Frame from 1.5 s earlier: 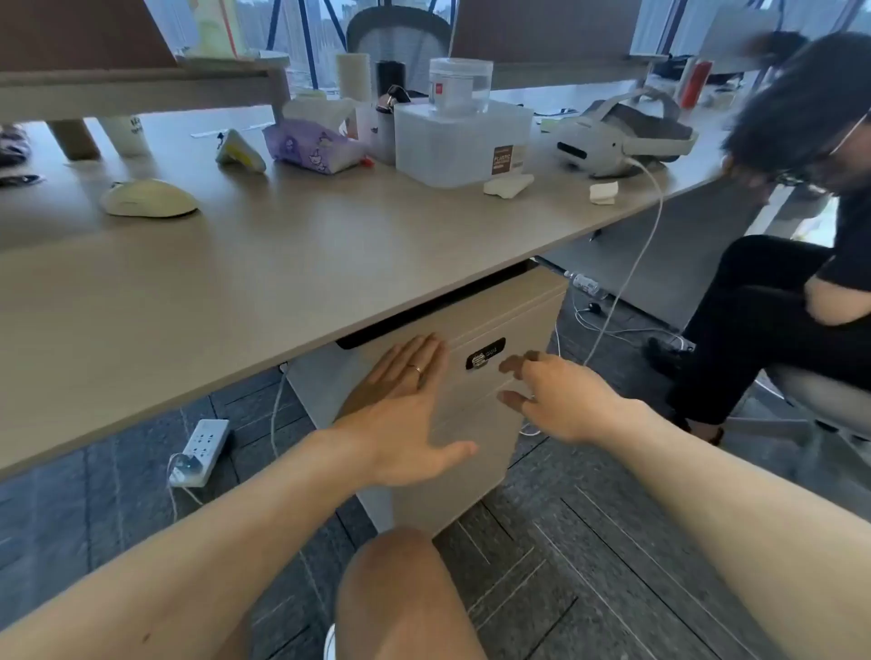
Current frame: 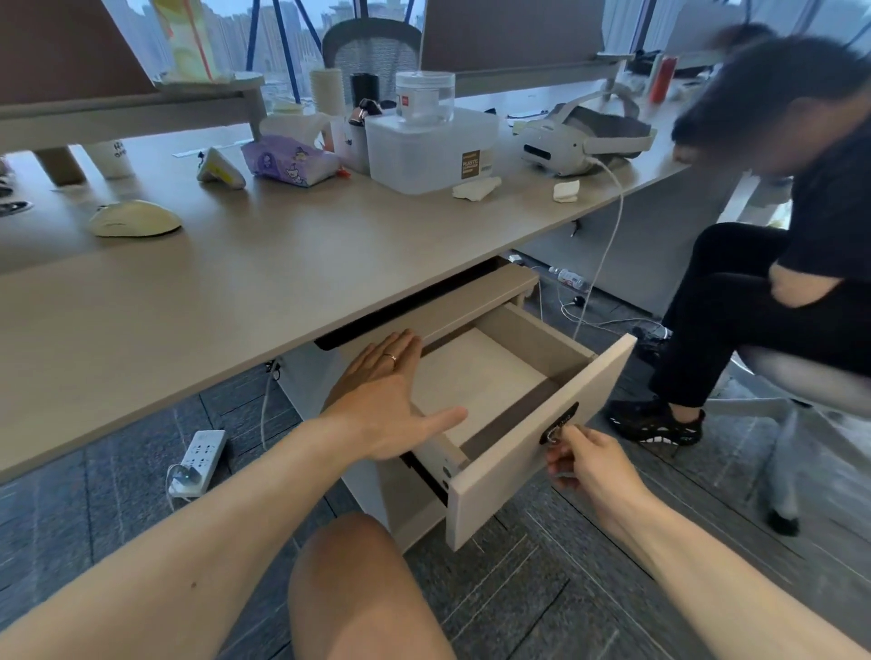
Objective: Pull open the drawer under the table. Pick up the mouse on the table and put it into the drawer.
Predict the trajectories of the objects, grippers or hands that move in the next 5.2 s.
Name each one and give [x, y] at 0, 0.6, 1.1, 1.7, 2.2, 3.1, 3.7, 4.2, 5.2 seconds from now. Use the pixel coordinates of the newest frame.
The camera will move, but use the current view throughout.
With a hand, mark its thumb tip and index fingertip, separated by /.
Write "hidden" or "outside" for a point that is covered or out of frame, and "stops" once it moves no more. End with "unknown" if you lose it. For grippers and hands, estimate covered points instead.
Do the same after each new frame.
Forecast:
light wood cabinet drawer: [517, 415] [531, 433] [530, 438] hidden hidden [517, 440] stops
cream computer mouse: [136, 219] [136, 219] [136, 219] [136, 219] [107, 219] [272, 267] [513, 353] [499, 365] [484, 386]
left hand: [466, 408]/[418, 329] [467, 428]/[418, 331] [493, 387]/[461, 299] outside outside [197, 354]/[195, 302] [408, 414]/[415, 356] [455, 421]/[400, 322] [453, 422]/[403, 327]
right hand: [562, 432]/[551, 445] [595, 466]/[591, 481] [607, 387]/[622, 412] [179, 273]/[203, 240] [95, 235]/[90, 197] [268, 285]/[247, 246] [507, 373]/[505, 301] [495, 387]/[508, 362] [486, 415]/[474, 366]

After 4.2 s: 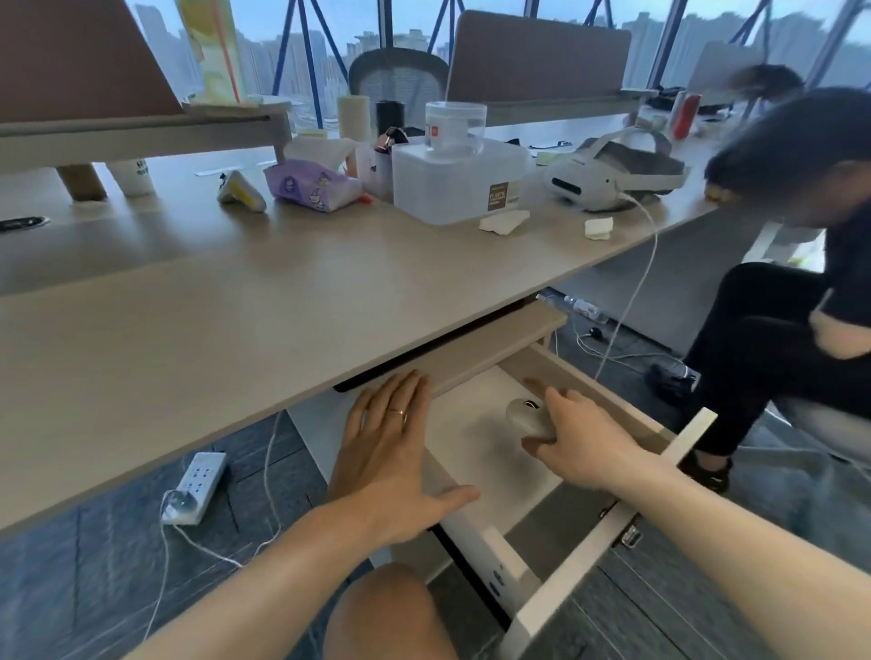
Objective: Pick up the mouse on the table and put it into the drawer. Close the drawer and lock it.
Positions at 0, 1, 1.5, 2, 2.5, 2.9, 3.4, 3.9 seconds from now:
light wood cabinet drawer: [561, 514] [561, 514] [561, 514] [561, 514] [553, 489] [518, 453] [483, 425] [463, 416]
cream computer mouse: [531, 419] [511, 439] [513, 427] [529, 441] [529, 441] [529, 441] hidden hidden
left hand: [483, 485]/[424, 366] [481, 487]/[427, 372] [482, 485]/[427, 370] [474, 500]/[425, 369] [499, 484]/[427, 370] [495, 483]/[428, 368] [420, 437]/[429, 367] [384, 441]/[426, 376]
right hand: [523, 441]/[537, 411] [511, 469]/[497, 411] [519, 459]/[502, 394] [609, 435]/[623, 384] [625, 455]/[639, 441] [563, 412]/[581, 406] [509, 389]/[520, 381] [486, 382]/[498, 366]

